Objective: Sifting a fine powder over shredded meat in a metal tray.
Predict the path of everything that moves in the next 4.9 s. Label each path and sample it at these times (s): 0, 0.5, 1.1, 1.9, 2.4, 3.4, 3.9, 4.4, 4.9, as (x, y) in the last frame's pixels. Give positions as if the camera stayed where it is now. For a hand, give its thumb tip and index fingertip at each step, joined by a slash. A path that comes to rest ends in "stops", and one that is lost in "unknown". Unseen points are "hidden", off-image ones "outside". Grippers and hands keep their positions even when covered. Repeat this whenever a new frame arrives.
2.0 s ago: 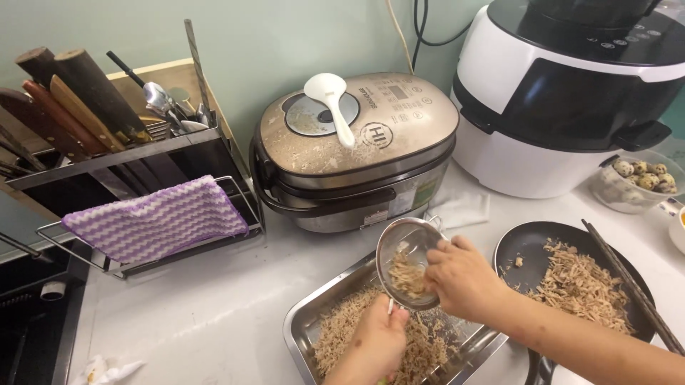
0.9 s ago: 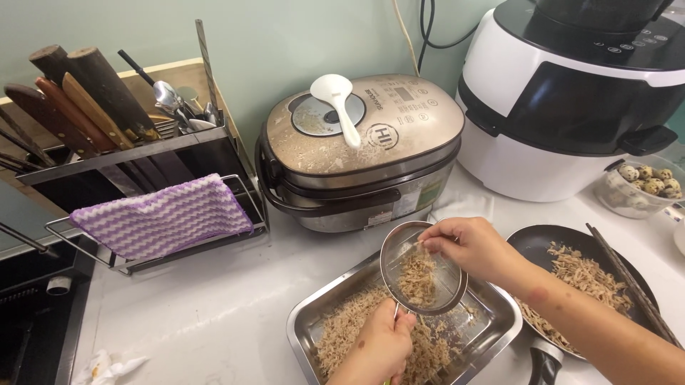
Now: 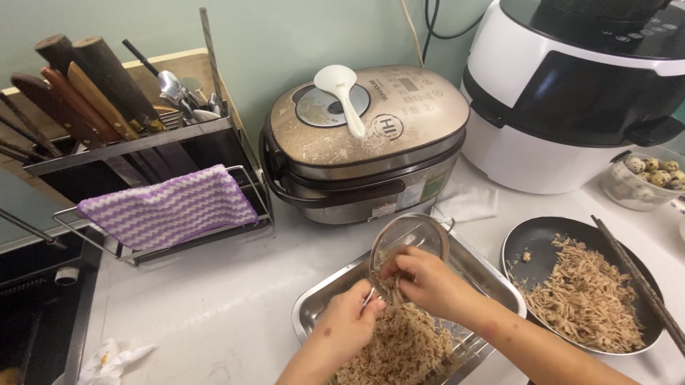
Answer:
small mesh sieve with green handle: (409, 255) (393, 262) (398, 248) (397, 234) (412, 235) (498, 266) (446, 243) (436, 256) (435, 258)
small clump of shredded meat: hidden hidden hidden hidden hidden (564, 254) (428, 267) (419, 266) (421, 263)
left hand: (382, 301)/(374, 307) (340, 302)/(333, 296) (348, 294)/(337, 287) (364, 282)/(351, 286) (388, 282)/(384, 291) (477, 303)/(477, 316) (424, 277)/(430, 291) (417, 294)/(417, 310) (415, 295)/(416, 313)
right hand: (401, 282)/(388, 276) (385, 332)/(383, 285) (370, 351)/(350, 295) (408, 333)/(390, 300) (430, 311)/(420, 296) (568, 263)/(561, 260) (428, 263)/(418, 252) (422, 260)/(411, 257) (424, 268)/(408, 250)

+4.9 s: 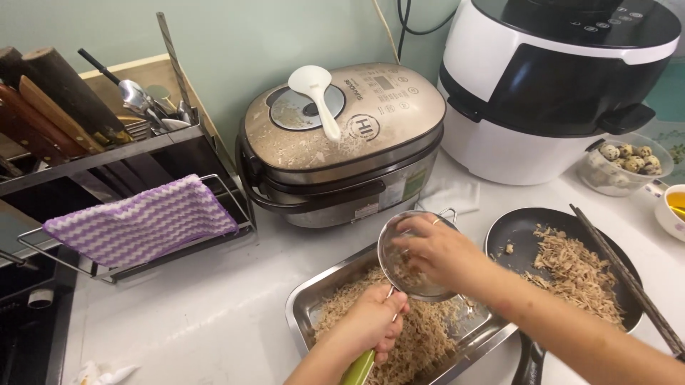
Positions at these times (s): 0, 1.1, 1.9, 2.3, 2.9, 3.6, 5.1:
small clump of shredded meat: (408, 261) (410, 274) (403, 264) (406, 254) (415, 255) (398, 261) (395, 273)
right hand: (411, 266)/(394, 249) (424, 272)/(417, 273) (410, 284)/(400, 270) (421, 274)/(419, 269) (424, 260)/(412, 245) (415, 282)/(414, 282) (404, 277)/(394, 273)

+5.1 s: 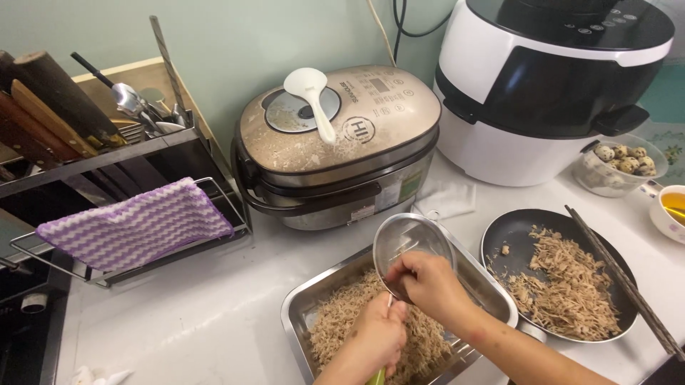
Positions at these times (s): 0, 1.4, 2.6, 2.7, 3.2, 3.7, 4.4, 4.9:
small mesh sieve with green handle: (414, 258) (415, 256) (422, 252) (424, 256) (431, 266) (426, 265) (407, 252) (421, 264)
small clump of shredded meat: (396, 278) (403, 266) (405, 268) (409, 263) (416, 265) (415, 265) (397, 264) (408, 278)
left hand: (404, 305)/(406, 316) (400, 304)/(403, 317) (409, 300)/(412, 311) (411, 302)/(411, 315) (419, 312)/(418, 324) (415, 311)/(418, 324) (397, 299)/(402, 313) (407, 310)/(408, 323)
right hand: (406, 281)/(396, 278) (423, 275)/(408, 266) (411, 260)/(403, 258) (419, 252)/(415, 251) (426, 257)/(428, 258) (426, 254)/(418, 250) (412, 284)/(399, 280) (412, 294)/(406, 281)

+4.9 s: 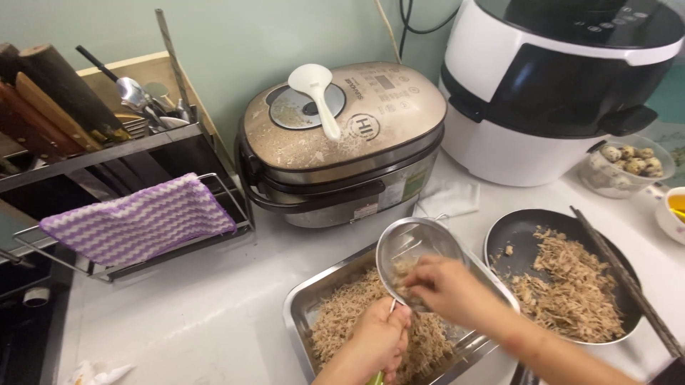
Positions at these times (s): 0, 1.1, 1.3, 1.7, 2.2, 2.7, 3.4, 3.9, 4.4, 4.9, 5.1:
small mesh sieve with green handle: (420, 264) (416, 256) (426, 265) (430, 266) (427, 259) (420, 256) (417, 264) (415, 254) (413, 252) (404, 252) (423, 259)
small clump of shredded meat: (407, 278) (396, 277) (414, 268) (407, 274) (402, 270) (407, 270) (413, 270) (400, 274) (397, 263) stops
left hand: (406, 309)/(407, 322) (402, 302)/(403, 315) (411, 310)/(411, 324) (420, 314)/(420, 326) (416, 308)/(421, 322) (412, 306)/(417, 313) (403, 310)/(403, 323) (401, 302)/(402, 312) (397, 302)/(399, 314) (390, 298)/(392, 309) (411, 310)/(413, 314)
right hand: (410, 293)/(405, 281) (409, 287)/(411, 291) (423, 260)/(425, 262) (410, 270)/(410, 271) (413, 264)/(410, 265) (405, 270)/(401, 273) (417, 249)/(407, 244) (404, 274)/(394, 273) (401, 279)/(396, 271) (412, 286)/(402, 285) (404, 273)/(397, 270)

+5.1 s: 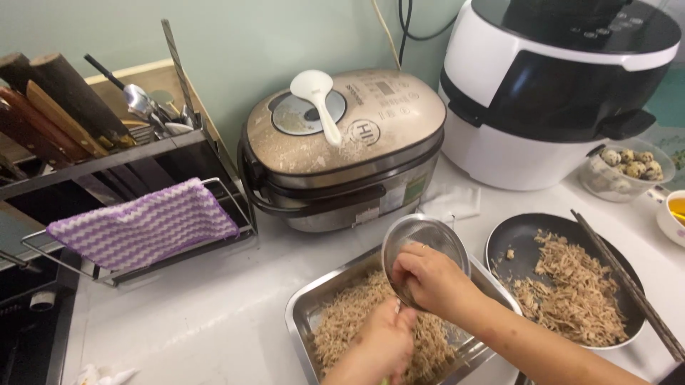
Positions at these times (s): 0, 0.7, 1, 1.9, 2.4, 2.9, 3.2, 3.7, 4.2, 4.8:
small mesh sieve with green handle: (425, 261) (427, 262) (408, 254) (409, 258) (408, 259) (422, 262) (407, 258) stops
small clump of shredded meat: (403, 263) (413, 271) (396, 271) (399, 266) (411, 268) (409, 265) (396, 263) (395, 283) (391, 280) (405, 269)
left hand: (413, 312)/(415, 316) (415, 311)/(417, 322) (397, 303)/(402, 314) (392, 303)/(393, 315) (394, 306)/(396, 321) (411, 308)/(410, 320) (398, 304)/(401, 313) (396, 307)/(398, 320) (390, 308)/(392, 315) (393, 314)/(393, 326)
right hand: (406, 275)/(399, 272) (418, 260)/(412, 259) (409, 282)/(405, 284) (420, 273)/(413, 274) (421, 249)/(408, 242) (413, 259)/(408, 257) (410, 287)/(402, 289) (410, 288)/(408, 292) (404, 291)/(405, 293) (431, 251)/(412, 238)

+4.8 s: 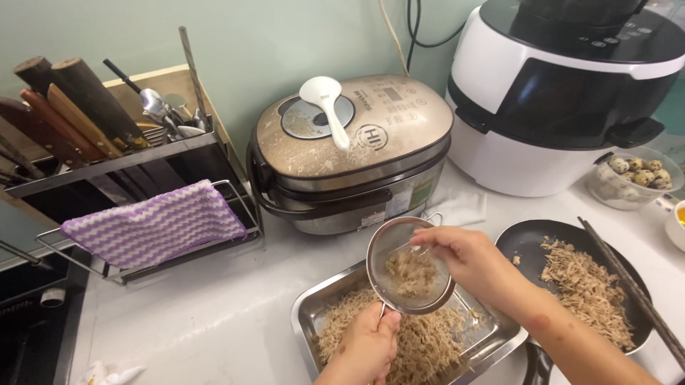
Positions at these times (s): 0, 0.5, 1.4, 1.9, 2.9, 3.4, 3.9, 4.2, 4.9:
small mesh sieve with green handle: (410, 265) (427, 271) (422, 265) (420, 270) (420, 267) (420, 263) (432, 273) (412, 260) (399, 267)
small clump of shredded meat: (410, 271) (416, 266) (410, 262) (410, 277) (417, 270) (417, 272) (415, 278) (395, 278) (386, 289)
left hand: (397, 316)/(397, 328) (414, 320)/(418, 326) (413, 310)/(414, 318) (406, 315)/(413, 320) (410, 313)/(416, 319) (408, 311)/(410, 323) (422, 321)/(426, 328) (402, 309)/(406, 313) (379, 315)/(372, 322)
right hand: (435, 253)/(417, 240) (424, 260)/(413, 251) (427, 259)/(424, 256) (428, 273)/(425, 274) (429, 264)/(423, 263) (422, 256)/(414, 245) (421, 269)/(419, 267) (416, 291)/(413, 294) (401, 298)/(382, 280)

